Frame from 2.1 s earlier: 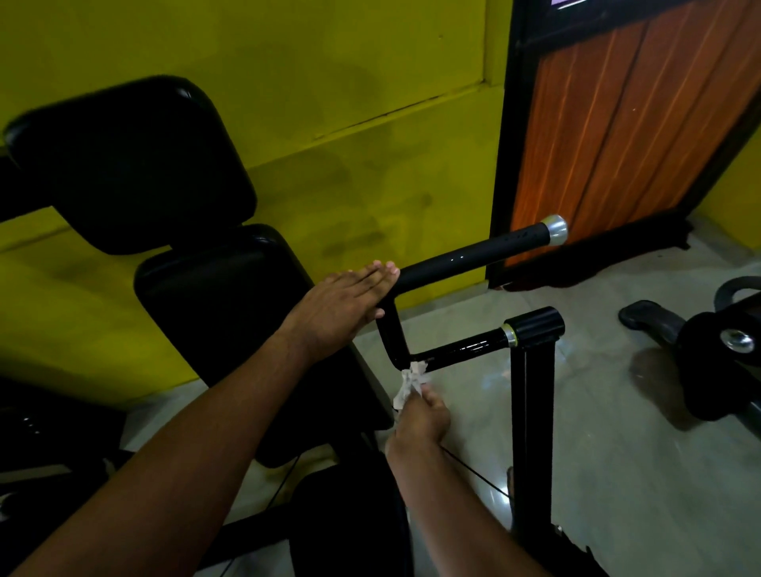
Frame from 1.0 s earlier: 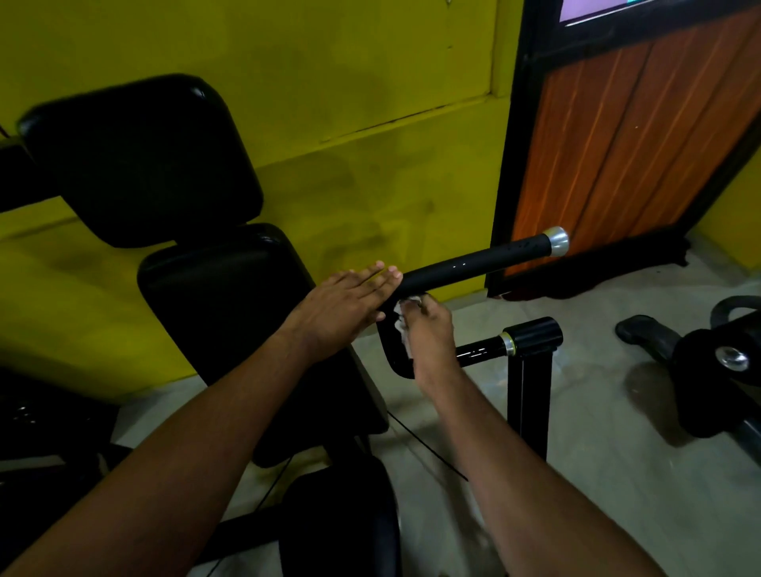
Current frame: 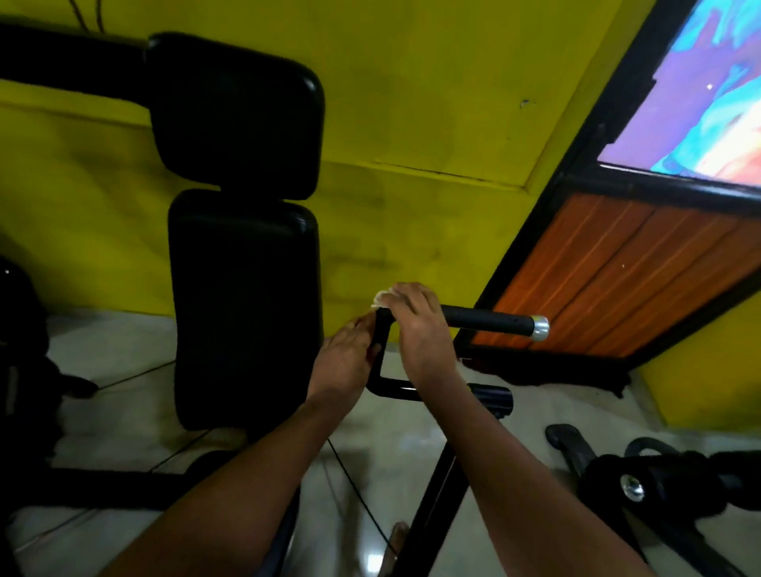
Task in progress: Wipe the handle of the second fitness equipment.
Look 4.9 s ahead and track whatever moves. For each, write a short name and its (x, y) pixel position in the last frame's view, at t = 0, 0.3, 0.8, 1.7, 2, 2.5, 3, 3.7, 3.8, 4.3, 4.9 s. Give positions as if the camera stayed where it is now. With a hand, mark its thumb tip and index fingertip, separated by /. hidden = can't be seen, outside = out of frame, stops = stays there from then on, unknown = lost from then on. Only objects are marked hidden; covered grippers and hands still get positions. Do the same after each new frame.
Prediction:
crumpled white tissue: (383, 299) (385, 296) (401, 296) (428, 319) (381, 300) (397, 299) (425, 323) (427, 330) (440, 332) (426, 293) (434, 291)
left hand: (375, 346)/(374, 314) (374, 354)/(367, 321) (375, 345)/(365, 312) (375, 338)/(371, 301) (373, 333)/(373, 304) (380, 328)/(378, 298) (381, 327)/(378, 300) (384, 324)/(385, 295) (385, 324)/(386, 295) (387, 323)/(390, 295) (393, 319)/(395, 297)
right hand: (394, 317)/(387, 300) (402, 314)/(389, 295) (414, 321)/(402, 299) (425, 312)/(431, 304) (408, 313)/(393, 298) (414, 297)/(400, 296) (427, 328)/(436, 310) (429, 331)/(433, 325) (432, 330)/(437, 325) (434, 314)/(430, 300) (448, 299)/(432, 290)

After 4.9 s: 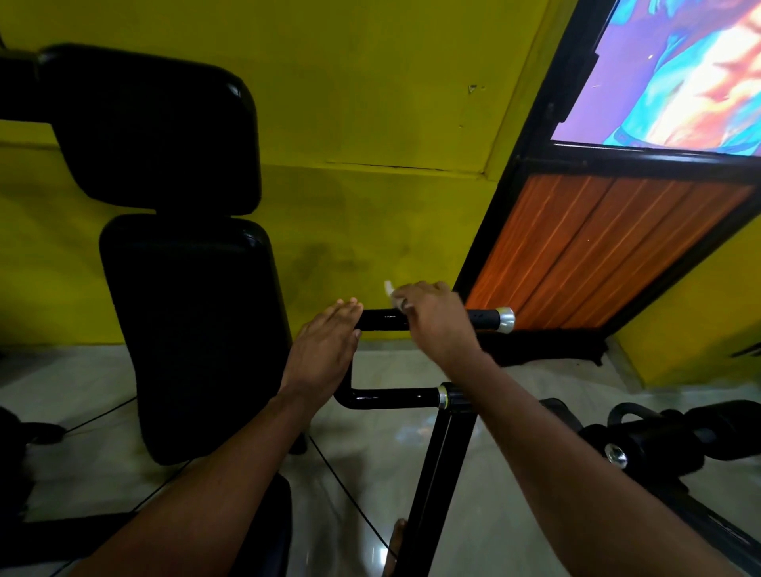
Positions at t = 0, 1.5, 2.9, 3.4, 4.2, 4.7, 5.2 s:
crumpled white tissue: (395, 295) (423, 335) (426, 308) (418, 301) (426, 313) (431, 336) (455, 335)
left hand: (355, 330)/(356, 306) (373, 328)/(373, 306) (386, 326)/(383, 305) (391, 324)/(390, 308) (403, 320)/(398, 308) stops
right hand: (409, 302)/(394, 294) (410, 332)/(418, 331) (428, 325)/(427, 307) (433, 302)/(424, 302) (437, 314)/(425, 304) (427, 333)/(434, 325) (453, 332)/(461, 323)

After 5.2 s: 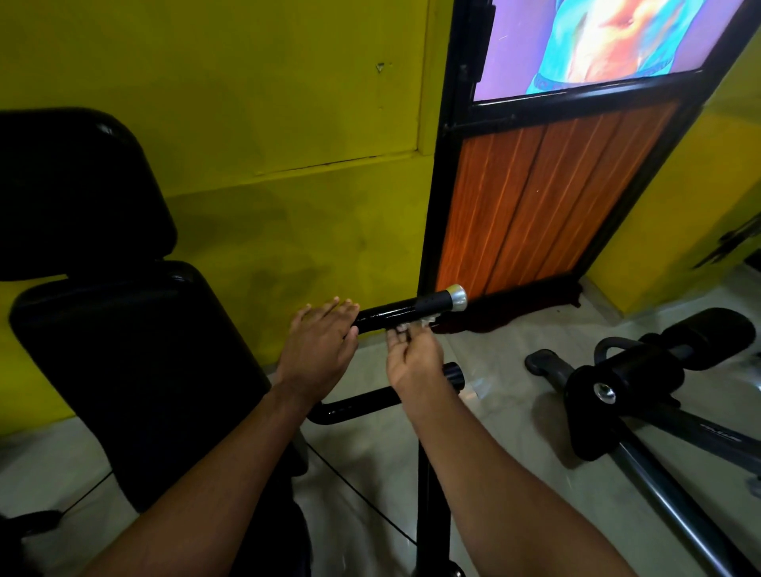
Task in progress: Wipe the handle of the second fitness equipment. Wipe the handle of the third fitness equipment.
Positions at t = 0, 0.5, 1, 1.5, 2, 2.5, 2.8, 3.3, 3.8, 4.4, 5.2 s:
crumpled white tissue: (413, 325) (423, 303) (419, 290) (412, 291) (414, 294) (425, 322) (328, 352) outside hidden hidden hidden
left hand: (353, 327)/(352, 309) (352, 328)/(353, 309) (356, 326)/(357, 308) (371, 324)/(370, 307) (374, 324)/(374, 308) (337, 347)/(337, 312) (296, 372)/(288, 337) outside unknown
right hand: (410, 322)/(415, 311) (415, 317)/(419, 310) (423, 309)/(411, 293) (417, 288)/(408, 292) (433, 314)/(424, 301) (405, 323)/(405, 311) (330, 355)/(331, 358) outside unknown

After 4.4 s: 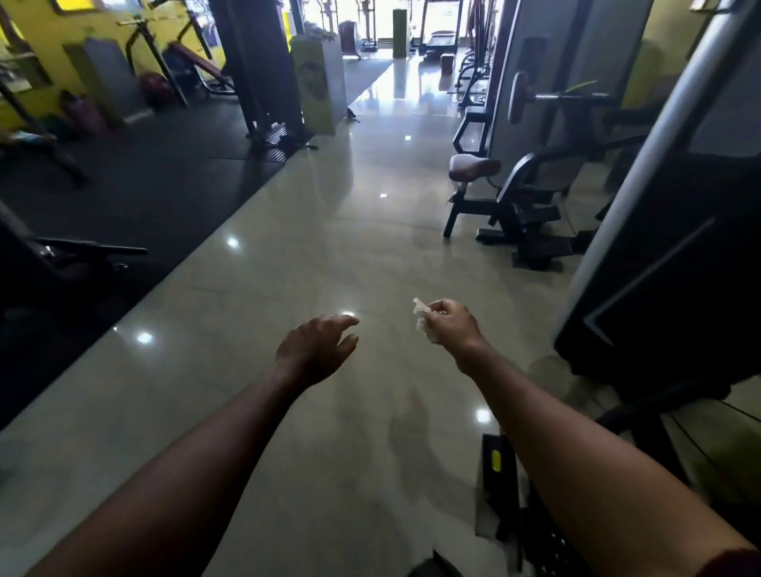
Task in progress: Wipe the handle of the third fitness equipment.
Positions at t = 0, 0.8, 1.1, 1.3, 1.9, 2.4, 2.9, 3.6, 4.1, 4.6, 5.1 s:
crumpled white tissue: (422, 316) (422, 165) (425, 130) (430, 115) (441, 84) (450, 65) (468, 56) (507, 59) (524, 63) (530, 70) (531, 72)
left hand: (355, 330)/(357, 314) (384, 152)/(388, 149) (395, 117)/(400, 115) (403, 104)/(408, 102) (423, 74)/(426, 73) (435, 59)/(438, 59) (456, 50)/(457, 52) (500, 50)/(502, 51) (521, 61)/(523, 62) (528, 72)/(531, 72) (528, 73)/(531, 71)
right hand: (418, 307)/(422, 313) (421, 155)/(420, 164) (422, 125)/(425, 131) (429, 110)/(432, 114) (439, 80)/(442, 82) (450, 61)/(451, 63) (469, 54)/(470, 55) (508, 58)/(509, 58) (524, 64)/(525, 63) (528, 70)/(531, 70) (530, 73)/(533, 72)

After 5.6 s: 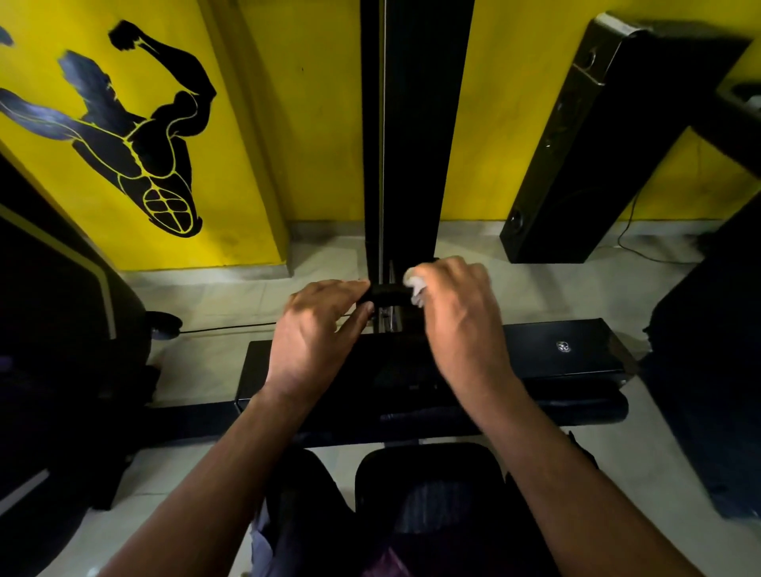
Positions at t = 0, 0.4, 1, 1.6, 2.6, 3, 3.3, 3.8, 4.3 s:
crumpled white tissue: (415, 288) (428, 288) (488, 302) (456, 309) (382, 313) (391, 260) (404, 273) (427, 271) (464, 270)
right hand: (426, 292)/(418, 270) (445, 299)/(444, 269) (497, 296)/(489, 284) (447, 308)/(458, 301) (374, 314)/(373, 304) (397, 272)/(378, 265) (403, 270)/(379, 280) (426, 270)/(402, 274) (472, 267)/(449, 272)

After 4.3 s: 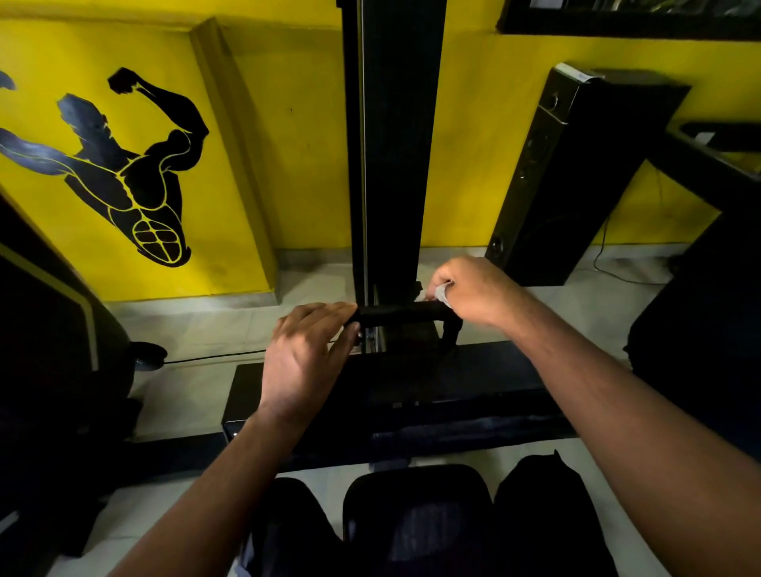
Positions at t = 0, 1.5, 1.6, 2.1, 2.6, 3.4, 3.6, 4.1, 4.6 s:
crumpled white tissue: (441, 292) (398, 334) (372, 336) (400, 287) (413, 295) (496, 333) (478, 384) hidden hidden
left hand: (353, 328)/(349, 308) (347, 325)/(350, 305) (347, 326)/(349, 305) (345, 327)/(347, 305) (357, 326)/(357, 305) (378, 380)/(354, 353) (338, 461)/(301, 415) unknown
right hand: (448, 288)/(428, 294) (390, 330)/(392, 320) (380, 332)/(380, 322) (384, 317)/(377, 293) (422, 321)/(412, 287) (521, 338)/(490, 335) (511, 376)/(461, 374) unknown

